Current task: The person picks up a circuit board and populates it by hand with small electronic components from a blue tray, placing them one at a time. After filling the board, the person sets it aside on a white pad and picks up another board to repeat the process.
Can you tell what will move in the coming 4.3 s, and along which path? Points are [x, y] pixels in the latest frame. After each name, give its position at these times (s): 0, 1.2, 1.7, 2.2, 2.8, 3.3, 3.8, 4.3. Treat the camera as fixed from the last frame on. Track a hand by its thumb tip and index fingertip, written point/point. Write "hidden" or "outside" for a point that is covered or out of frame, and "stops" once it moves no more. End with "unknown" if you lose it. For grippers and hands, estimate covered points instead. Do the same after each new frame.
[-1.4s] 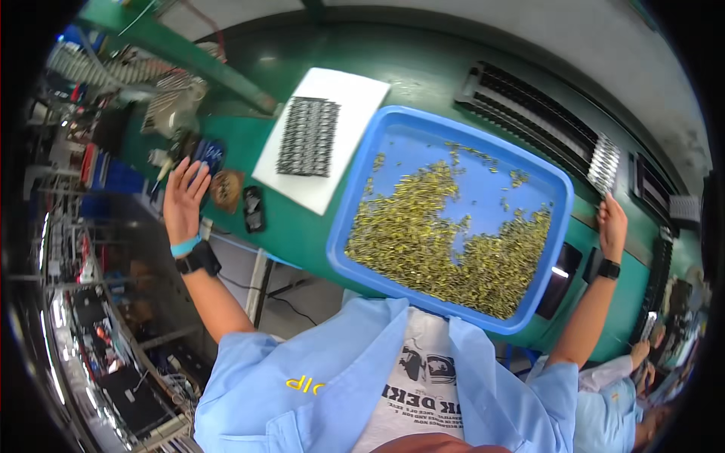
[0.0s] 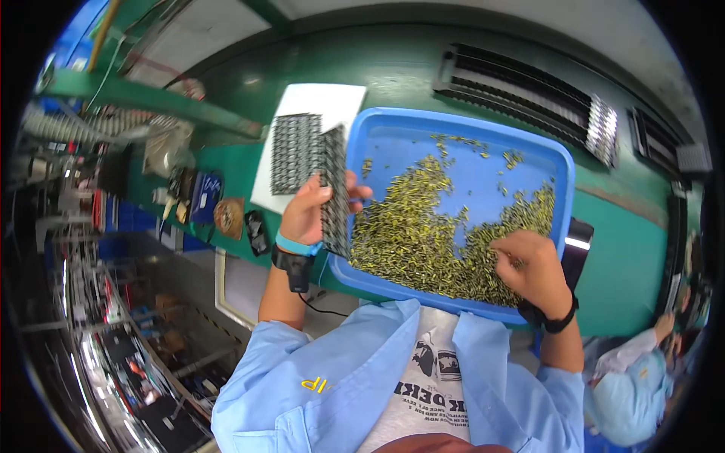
black circuit board panel: [333, 190] [452, 205] [442, 216] [440, 224] [440, 226] [439, 225] [427, 221] [435, 227]
left hand: [326, 189]/[344, 163] [443, 167]/[483, 180] [436, 166]/[483, 186] [438, 173]/[480, 188] [441, 180]/[482, 192] [440, 179]/[481, 192] [428, 178]/[470, 194] [431, 180]/[473, 193]
right hand: [506, 254]/[500, 246] [489, 185]/[487, 175] [490, 183]/[488, 178] [483, 188]/[483, 184] [483, 185]/[485, 183] [479, 184]/[483, 181] [466, 186]/[472, 180] [474, 187]/[481, 176]

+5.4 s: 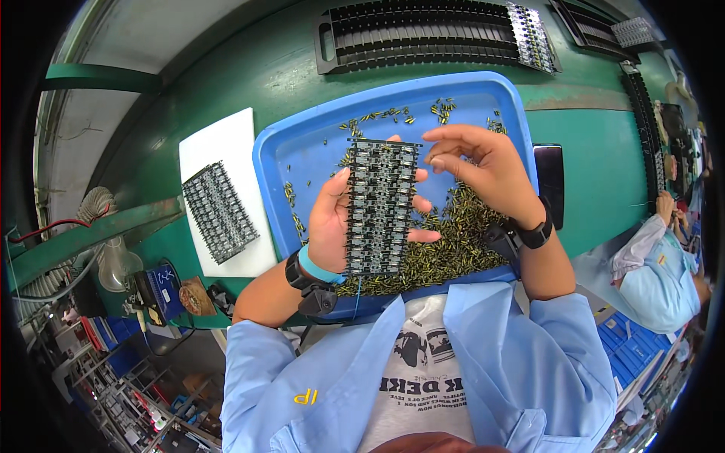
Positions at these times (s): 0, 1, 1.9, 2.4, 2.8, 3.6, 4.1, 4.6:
black circuit board panel: [381, 207] [380, 207] [390, 219] [393, 218] [394, 220] [371, 203] [369, 201] [376, 207]
small black and yellow capacitor: [432, 163] [422, 154] [403, 174] [401, 178] hidden hidden hidden hidden
small black and yellow capacitor: hidden hidden hidden hidden hidden hidden [420, 172] [422, 152]
left hand: [346, 167]/[393, 139] [346, 166]/[395, 140] [363, 179]/[412, 152] [371, 183]/[405, 150] [375, 188]/[411, 154] [330, 160]/[379, 127] [329, 157]/[381, 134] [335, 161]/[389, 137]
right hand: [437, 173]/[432, 166] [429, 153]/[422, 149] [412, 180]/[412, 170] [414, 181]/[412, 172] [408, 178]/[429, 168] [415, 245]/[407, 235] [427, 170]/[425, 168] [430, 155]/[420, 150]

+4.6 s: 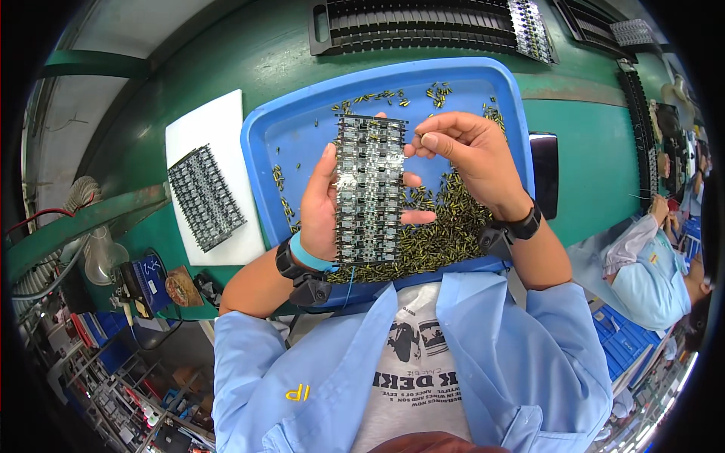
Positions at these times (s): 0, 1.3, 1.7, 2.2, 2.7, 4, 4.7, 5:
black circuit board panel: [369, 190] [382, 200] [383, 199] [384, 200] [387, 200] [364, 186] [358, 183] [374, 190]
small black and yellow capacitor: [418, 135] [392, 168] [395, 171] [393, 172] [394, 170] hidden hidden hidden
small black and yellow capacitor: hidden hidden hidden hidden hidden hidden [416, 150] [396, 163]
left hand: [327, 143]/[384, 119] [352, 162]/[389, 132] [352, 164]/[393, 134] [357, 165]/[395, 135] [364, 168]/[393, 133] [316, 141]/[370, 109] [312, 140]/[365, 111] [332, 144]/[387, 120]
right hand: [426, 138]/[415, 133] [403, 173]/[405, 167] [404, 176]/[408, 170] [403, 178]/[407, 173] [404, 179]/[409, 174] [407, 239]/[402, 226] [423, 155]/[416, 143] [412, 165]/[402, 157]

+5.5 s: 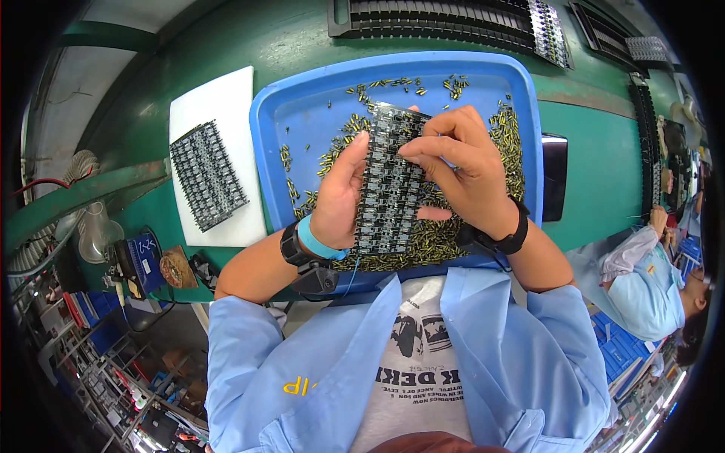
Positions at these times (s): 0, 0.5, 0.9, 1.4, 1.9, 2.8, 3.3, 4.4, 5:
black circuit board panel: [391, 181] [393, 180] [387, 177] [371, 160] [371, 162] [368, 161] [371, 165] [387, 175] [391, 176]
small black and yellow capacitor: hidden hidden hidden hidden hidden [426, 176] [424, 157] [393, 168] [393, 172]
left hand: [363, 128]/[419, 118] [362, 131]/[417, 122] [350, 129]/[403, 113] [331, 118]/[392, 99] [325, 116]/[391, 98] [316, 116]/[382, 97] [321, 117]/[390, 101] [347, 129]/[399, 110] [350, 132]/[401, 113]
right hand: [416, 161]/[408, 151] [422, 164]/[407, 154] [417, 176]/[395, 157] [451, 175]/[446, 171] [429, 228]/[429, 223] [433, 180]/[429, 173] [434, 159]/[426, 151] [406, 173]/[402, 163] [406, 177]/[402, 166]

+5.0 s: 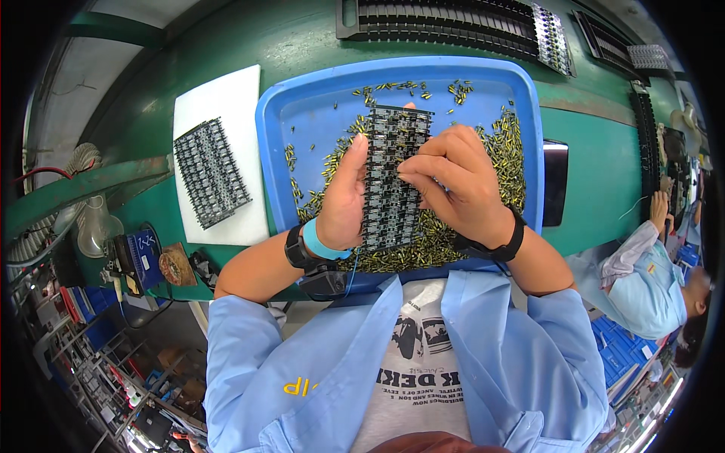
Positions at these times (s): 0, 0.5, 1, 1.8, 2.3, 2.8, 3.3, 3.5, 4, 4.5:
black circuit board panel: [395, 178] [390, 179] [387, 175] [373, 162] [367, 160] [372, 163] [385, 170] stops
small black and yellow capacitor: hidden hidden hidden hidden [435, 152] [433, 146] [397, 170] [393, 172] [391, 178] hidden
left hand: [357, 133]/[407, 116] [353, 131]/[403, 111] [346, 125]/[401, 108] [322, 117]/[381, 89] [318, 118]/[381, 99] [326, 118]/[393, 106] [343, 125]/[402, 115] [345, 125]/[402, 113] stops
right hand: [411, 179]/[407, 168] [408, 184]/[398, 171] [409, 186]/[395, 166] [421, 237]/[417, 234] [441, 158]/[436, 149] [441, 152]/[435, 143] [409, 174]/[404, 163] [405, 179]/[400, 167] [404, 183]/[400, 173] [407, 186]/[399, 178]

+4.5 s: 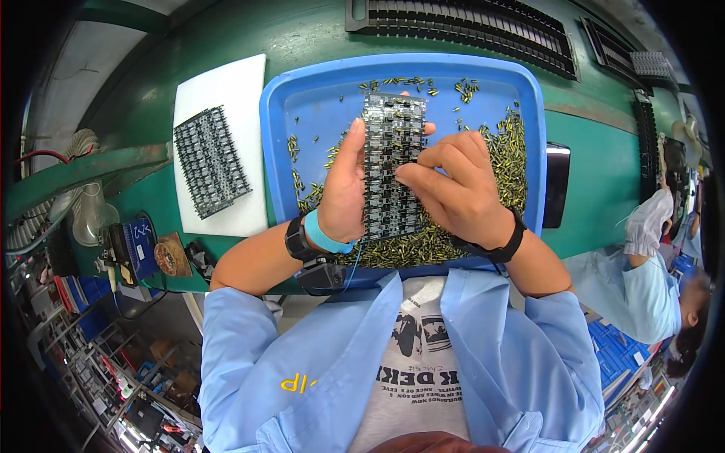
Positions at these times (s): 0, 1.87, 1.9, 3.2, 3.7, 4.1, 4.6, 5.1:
black circuit board panel: [393, 166] [374, 153] [375, 153] [375, 153] [387, 161] stops
small black and yellow capacitor: hidden hidden hidden [443, 167] [402, 175] [392, 174] [395, 176] hidden
left hand: [355, 118]/[409, 105] [325, 108]/[394, 94] [326, 108]/[395, 94] [327, 107]/[396, 96] [346, 111]/[409, 108] [351, 111]/[412, 111] stops
right hand: [412, 181]/[404, 173] [431, 233]/[425, 219] [428, 236]/[423, 223] [446, 173]/[437, 161] [415, 179]/[409, 170] [407, 178]/[396, 167] [410, 177]/[400, 169] [417, 188]/[396, 181]

